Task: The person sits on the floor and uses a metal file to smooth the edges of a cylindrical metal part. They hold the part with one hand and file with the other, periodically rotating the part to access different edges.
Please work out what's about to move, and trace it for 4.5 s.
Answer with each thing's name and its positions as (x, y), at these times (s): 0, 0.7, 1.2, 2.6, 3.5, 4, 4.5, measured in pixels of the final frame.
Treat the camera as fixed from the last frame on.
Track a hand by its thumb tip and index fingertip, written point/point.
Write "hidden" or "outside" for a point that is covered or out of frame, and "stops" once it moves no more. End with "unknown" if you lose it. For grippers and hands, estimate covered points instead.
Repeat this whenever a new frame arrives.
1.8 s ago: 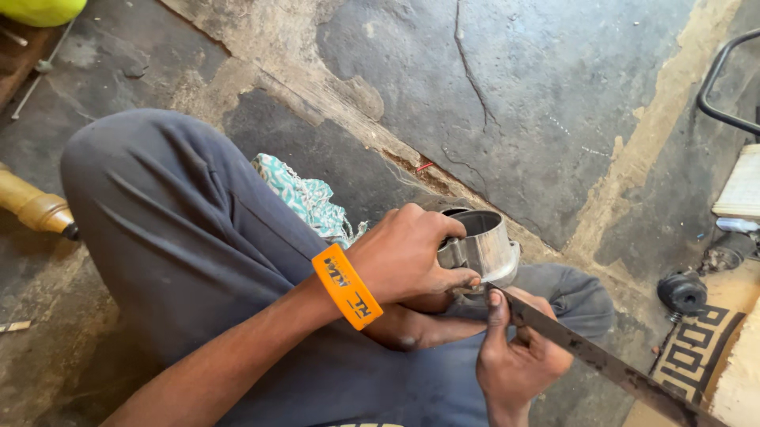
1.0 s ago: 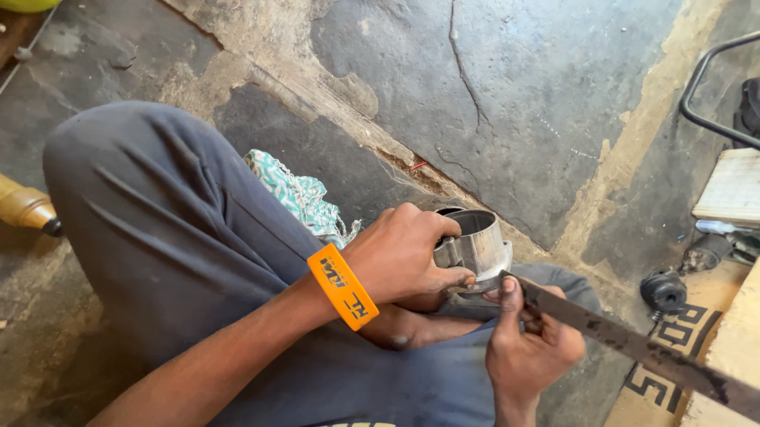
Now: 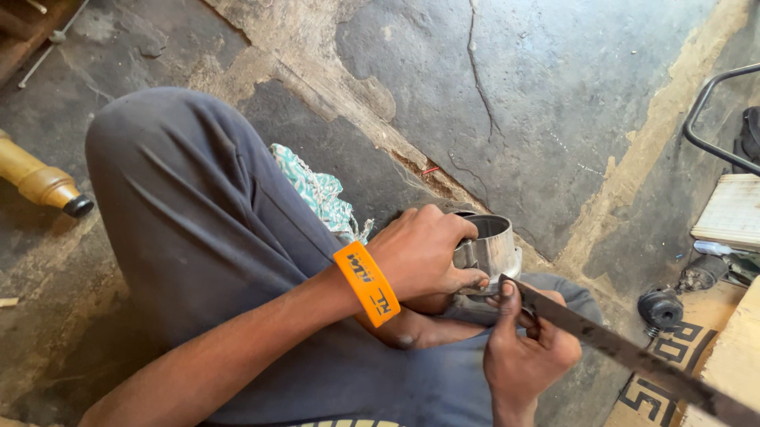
cylindrical aluminium housing: (484, 251) (482, 251) (474, 251) (458, 329) (460, 267) (460, 259) (454, 250)
flat metal file blade with orange tip: (639, 358) (596, 367) (670, 353) (545, 170) stops
small piece of sandpaper: hidden hidden hidden (480, 256) (517, 260) (532, 286) (508, 282)
left hand: (480, 280)/(469, 233) (479, 281)/(466, 234) (476, 279)/(466, 235) (444, 296)/(442, 263) (467, 279)/(453, 234) (473, 270)/(464, 217) (466, 256)/(454, 199)
right hand: (505, 287)/(509, 287) (504, 293)/(508, 292) (537, 279)/(537, 277) (492, 258)/(497, 251) (537, 248)/(544, 250) (527, 296)/(558, 270) (511, 284)/(528, 261)

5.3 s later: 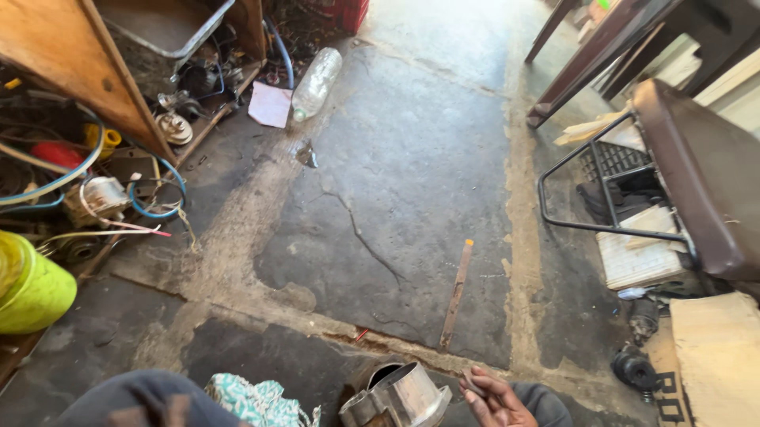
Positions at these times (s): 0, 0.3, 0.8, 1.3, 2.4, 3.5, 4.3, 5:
small piece of sandpaper: (470, 387) (467, 382) (453, 382) hidden hidden hidden hidden hidden
right hand: (473, 388)/(472, 374) (462, 389)/(470, 366) (452, 385)/(456, 369) (444, 382)/(441, 366) (447, 389)/(439, 359) (436, 396)/(429, 373) (440, 387)/(433, 364) (440, 390)/(435, 372)

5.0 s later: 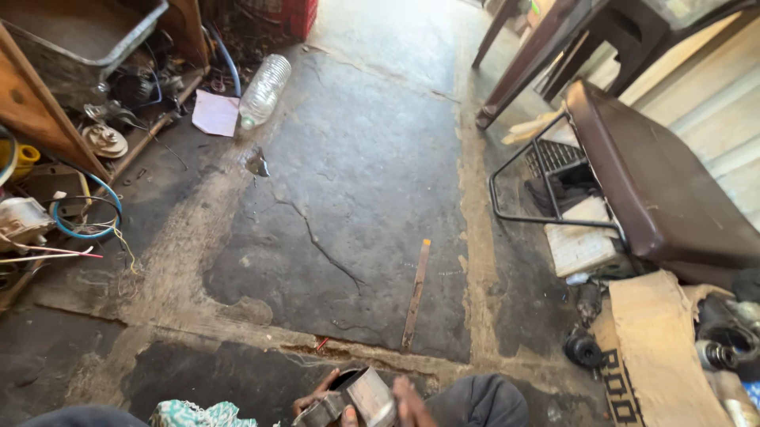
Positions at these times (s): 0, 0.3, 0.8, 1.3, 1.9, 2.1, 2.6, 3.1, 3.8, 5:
cylindrical aluminium housing: (354, 400) (349, 404) (349, 417) (354, 417) (357, 415) (359, 410) (357, 402) (363, 406) (349, 405) (349, 396)
left hand: (347, 376)/(319, 372) (347, 383)/(322, 375) (346, 413)/(327, 402) (347, 414)/(328, 404) (357, 407)/(336, 397) (361, 403)/(338, 393) (368, 394)/(340, 384) (369, 396)/(340, 387) (356, 383)/(329, 376) (351, 373)/(333, 361)
right hand: (402, 392)/(397, 374) (400, 394)/(394, 379) (407, 415)/(402, 394) (400, 415)/(396, 397) outside/(393, 411) outside/(379, 419) outside/(385, 419) outside/(393, 420) (388, 413)/(382, 395) (386, 388)/(378, 376)

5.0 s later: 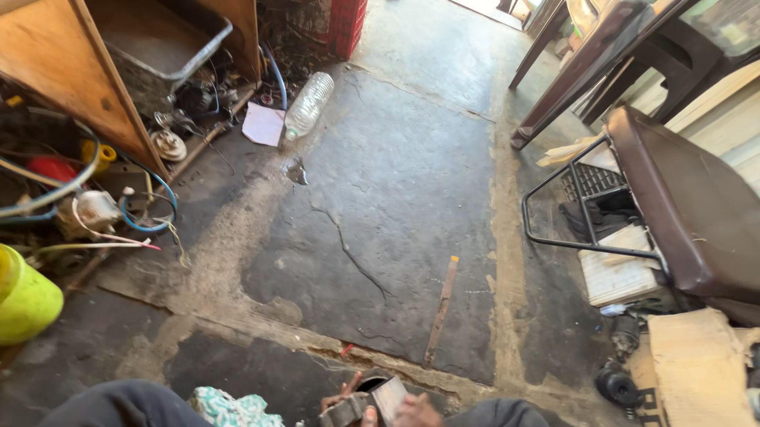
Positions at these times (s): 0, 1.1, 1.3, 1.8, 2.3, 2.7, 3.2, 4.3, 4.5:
cylindrical aluminium housing: (370, 403) (373, 396) (372, 397) (377, 424) outside (376, 426) (374, 420) (374, 421) (370, 413)
left hand: (374, 381)/(357, 368) (370, 377)/(358, 361) (369, 380)/(358, 362) (371, 415)/(357, 396) (375, 416)/(361, 401) (377, 417)/(360, 402) (375, 414)/(360, 400) (367, 409)/(353, 395) (369, 394)/(353, 385)
right hand: (406, 402)/(398, 389) (413, 387)/(401, 374) (416, 383)/(404, 370) outside/(415, 412) (429, 424)/(416, 405) (431, 425)/(420, 404) outside/(401, 421) (424, 416)/(409, 401) outside

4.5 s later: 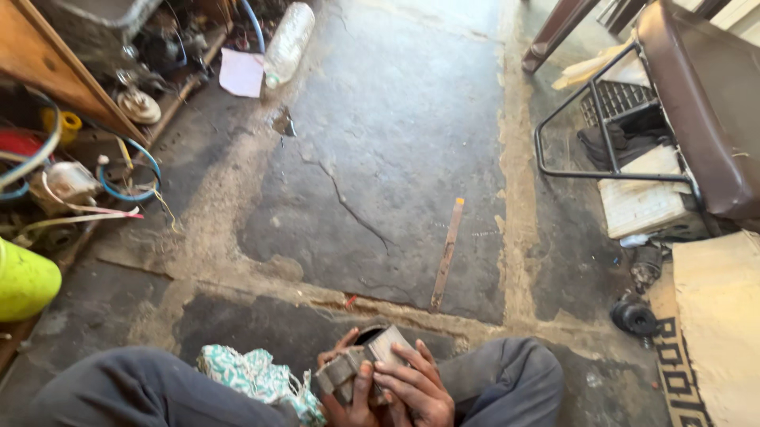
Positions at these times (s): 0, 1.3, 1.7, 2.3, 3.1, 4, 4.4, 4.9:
cylindrical aluminium housing: (370, 359) (370, 360) (372, 358) (376, 360) (380, 362) (377, 335) (373, 354) (363, 345)
left hand: (368, 341)/(352, 333) (375, 334)/(349, 325) (374, 329)/(353, 316) (371, 332)/(354, 319) (372, 332)/(350, 322) (359, 326)/(335, 311) (373, 328)/(354, 316) (366, 322)/(350, 310)
right hand: (392, 384)/(383, 374) (421, 363)/(408, 346) (398, 375)/(395, 356) (428, 356)/(416, 339) (432, 359)/(414, 341) (411, 330)/(398, 313) (414, 342)/(400, 323) (402, 339)/(389, 321)

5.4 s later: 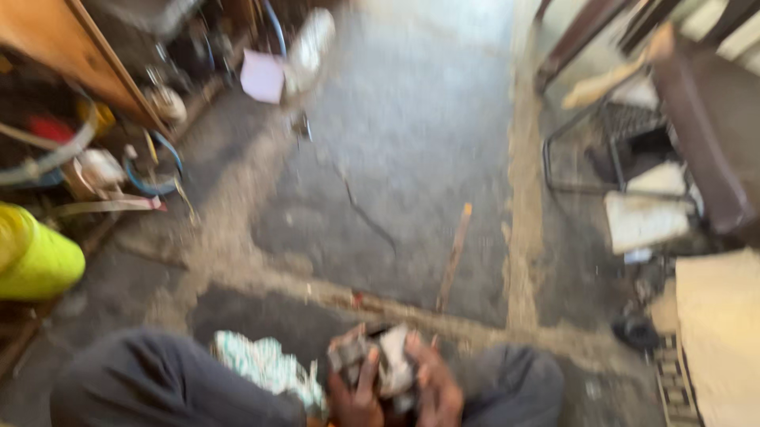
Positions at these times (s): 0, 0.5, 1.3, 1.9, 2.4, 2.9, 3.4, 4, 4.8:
cylindrical aluminium housing: (375, 358) (386, 365) (386, 373) (390, 359) (391, 366) (390, 368) (390, 368) (398, 354) (387, 375)
small piece of sandpaper: hidden hidden (440, 387) (462, 390) (455, 391) (454, 402) (455, 394) hidden hidden
left hand: (371, 345)/(359, 328) (379, 352)/(366, 330) (369, 349)/(353, 341) (360, 340)/(352, 316) (354, 340)/(347, 321) (325, 334)/(302, 307) (203, 411)/(125, 373) (362, 335)/(352, 327) (344, 402)/(361, 356)
right hand: (430, 357)/(412, 336) (433, 372)/(413, 350) (447, 371)/(430, 362) (455, 394)/(450, 372) (457, 393)/(446, 373) (464, 382)/(448, 371) (469, 372)/(448, 360) (515, 419)/(541, 394) (531, 353)/(549, 341)

